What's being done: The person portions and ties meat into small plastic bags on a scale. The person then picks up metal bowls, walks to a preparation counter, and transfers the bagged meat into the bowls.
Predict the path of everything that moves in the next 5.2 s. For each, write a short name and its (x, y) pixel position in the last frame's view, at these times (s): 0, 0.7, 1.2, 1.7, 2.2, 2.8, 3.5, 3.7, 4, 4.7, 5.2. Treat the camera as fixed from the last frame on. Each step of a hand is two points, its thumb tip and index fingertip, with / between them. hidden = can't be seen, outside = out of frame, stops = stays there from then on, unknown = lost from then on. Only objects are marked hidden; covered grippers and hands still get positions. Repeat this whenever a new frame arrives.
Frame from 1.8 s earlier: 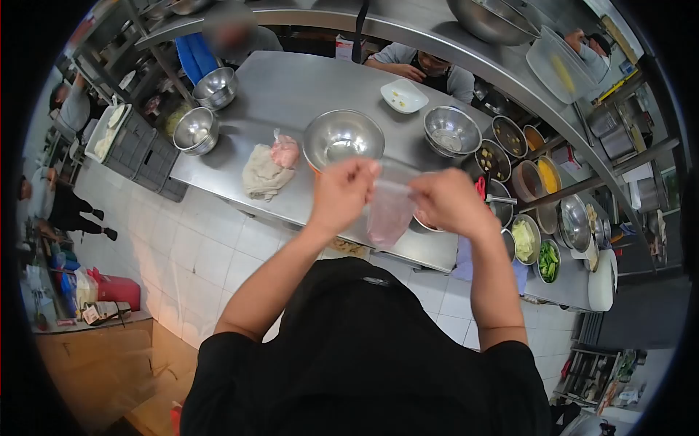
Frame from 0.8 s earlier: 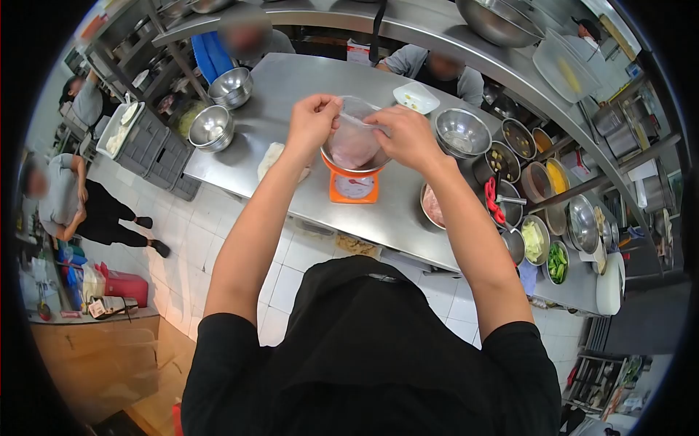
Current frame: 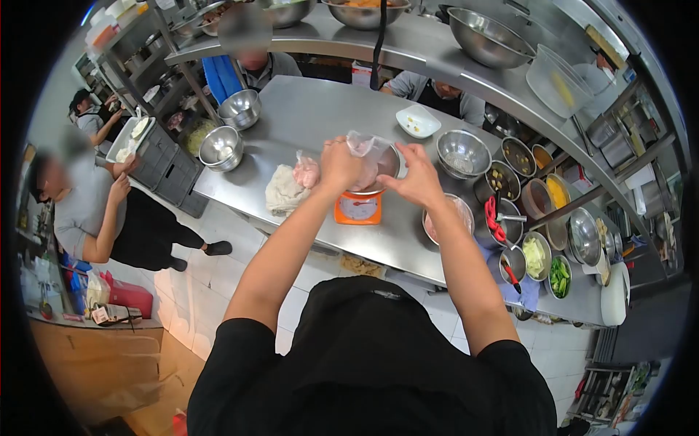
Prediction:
small clear bag of raw meat: (364, 163) (429, 208) (429, 236) (424, 239) (423, 243) (466, 227) (352, 236) (325, 238) (314, 222) (315, 215) (314, 216)
left hand: (358, 151)/(362, 141) (426, 234)/(430, 182) (434, 238)/(437, 235) (430, 234)/(426, 233) (422, 254)/(414, 249) (471, 206)/(467, 201) (335, 241)/(331, 238) (300, 237)/(296, 234) (286, 213)/(287, 209) (292, 200)/(297, 195) (286, 199)/(293, 199)
right hand: (385, 176)/(398, 140) (418, 185)/(422, 178) (423, 205)/(427, 207) (448, 203)/(445, 178) (443, 244)/(453, 241) (481, 230)/(469, 245) (334, 223)/(349, 217) (295, 222)/(305, 219) (288, 207)/(299, 213) (295, 198)/(298, 195) (292, 200)/(293, 196)

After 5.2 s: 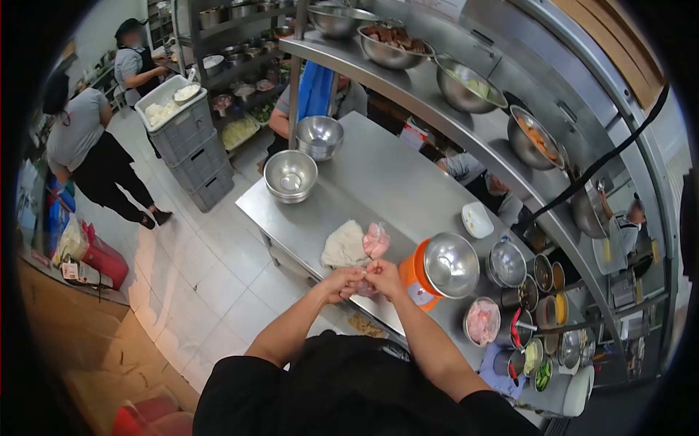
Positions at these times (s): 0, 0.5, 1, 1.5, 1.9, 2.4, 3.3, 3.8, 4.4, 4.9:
small clear bag of raw meat: (366, 284) (362, 279) (357, 274) (361, 273) (368, 273) (368, 273) (368, 273) (376, 274) (393, 252) (393, 252)
white paper order ticket: outside outside outside outside outside (639, 259) (644, 235) (646, 225) hidden hidden
left hand: (362, 271)/(368, 272) (363, 268)/(366, 269) (373, 270)/(374, 263) (343, 64)/(336, 51) outside (646, 278)/(646, 260) (589, 327)/(596, 310) (381, 289)/(376, 269) (356, 253)/(353, 237) (368, 264)/(360, 243)
right hand: (364, 271)/(366, 269) (365, 274)/(364, 273) (377, 275)/(375, 268) (377, 296)/(375, 277) (413, 341)/(412, 335) (481, 379)/(480, 374) (486, 385)/(485, 382) (470, 365)/(468, 363) (456, 378)/(455, 375) (477, 360)/(476, 355)

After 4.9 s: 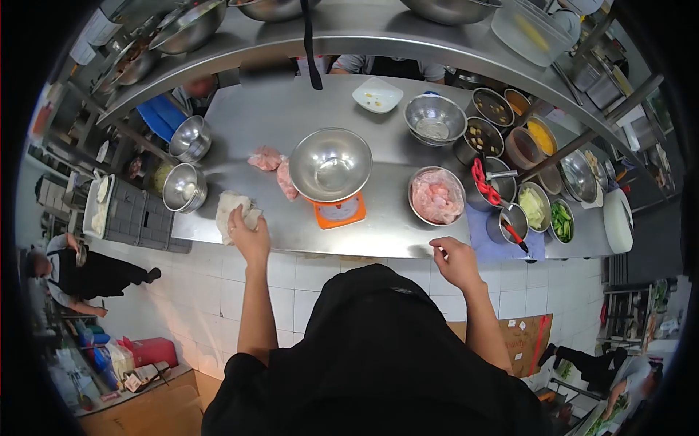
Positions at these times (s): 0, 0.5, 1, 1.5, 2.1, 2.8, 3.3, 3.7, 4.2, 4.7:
small clear plastic bag with blue mark: hidden hidden hidden (417, 302) (425, 298) (386, 284) (385, 264) (406, 219) (403, 251) (404, 240)
left hand: (259, 215)/(238, 204) (403, 300)/(412, 300) (421, 301)/(417, 299) (418, 305)/(420, 300) (423, 292)/(417, 293) (412, 289)/(385, 273) (395, 276)/(396, 247) (409, 219)/(406, 187) (394, 238)/(386, 238) (397, 232)/(393, 220)
right hand: (437, 249)/(433, 243) (455, 249)/(452, 243) unknown

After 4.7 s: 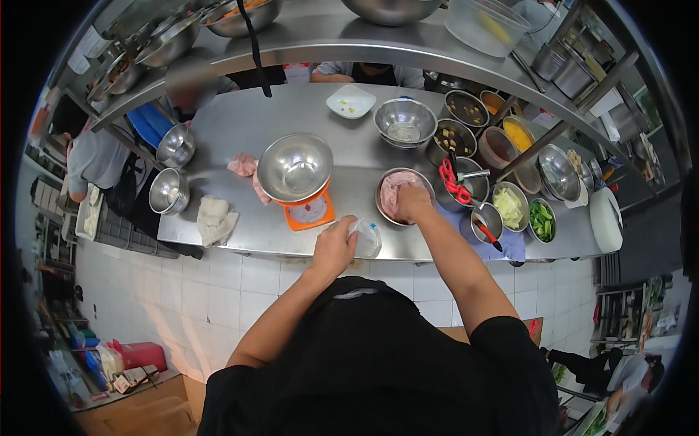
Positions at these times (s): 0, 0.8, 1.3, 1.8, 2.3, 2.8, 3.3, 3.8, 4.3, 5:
small clear plastic bag with blue mark: (365, 239) (367, 238) (367, 235) (365, 235) (368, 233) (365, 234) (366, 231) stops
left hand: (357, 231)/(353, 218) (358, 232)/(353, 221) (352, 227)/(347, 221) (358, 217)/(358, 219) (358, 214)/(361, 215) (353, 217)/(352, 219) (362, 209)/(364, 212) (355, 215)/(355, 218) (356, 209)/(355, 212) (352, 219)/(352, 220)
right hand: (399, 213)/(406, 196) (401, 202)/(403, 185) (412, 181)/(411, 171) (375, 232)/(373, 222) (400, 191)/(402, 189) (410, 190)/(412, 180) (375, 230)/(372, 229) (392, 187)/(401, 183) (409, 184)/(413, 187) (393, 205)/(396, 195)

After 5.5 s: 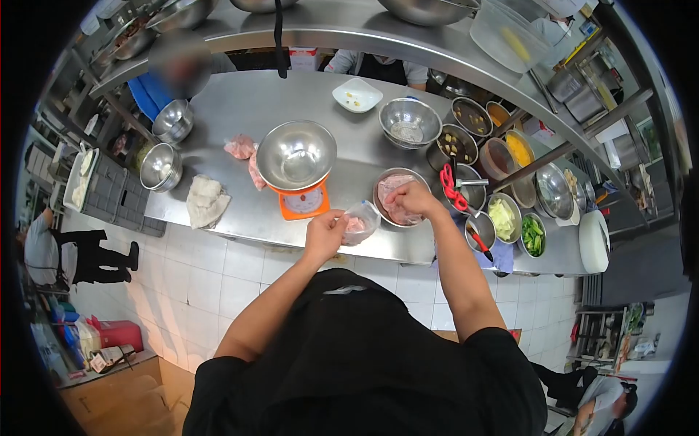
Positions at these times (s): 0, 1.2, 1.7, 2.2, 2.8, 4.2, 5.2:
large clear bag of raw meat slices: (398, 196) (396, 200) (391, 194) (395, 190) (405, 198) (407, 197) (412, 202)
right hand: (394, 196)/(392, 196) (403, 197)/(402, 187) (385, 187)/(398, 173) (391, 186)/(405, 179) (406, 189)/(417, 183) (403, 197)/(411, 194) (424, 192)/(423, 184)

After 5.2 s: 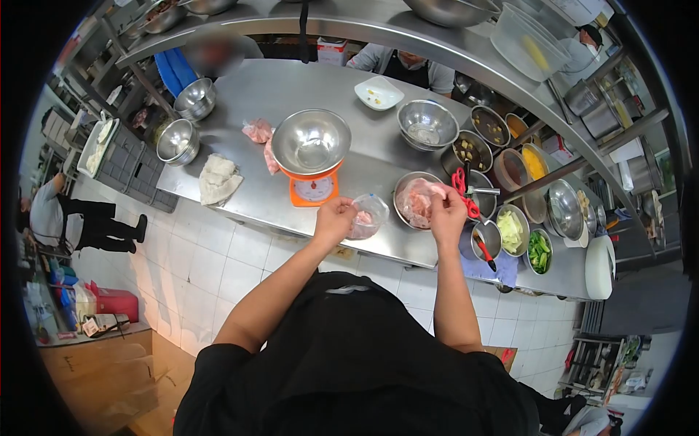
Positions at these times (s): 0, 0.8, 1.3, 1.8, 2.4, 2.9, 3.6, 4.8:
small clear plastic bag with blue mark: (367, 216) (333, 124) (315, 140) (315, 152) (316, 151) (327, 129) (382, 207) (367, 222)
left hand: (357, 202)/(356, 203) (312, 83)/(317, 87) (292, 124)/(294, 124) (304, 154)/(282, 127) (315, 157)/(295, 122) (313, 94)/(314, 97) (390, 188)/(391, 190) (373, 220)/(377, 211)
right hand: (433, 192)/(433, 184) (421, 208)/(417, 205) (417, 215)/(417, 209) (426, 208)/(428, 203) (427, 199)/(427, 192) (434, 204)/(432, 199) (377, 213)/(379, 202) (364, 197)/(374, 201)

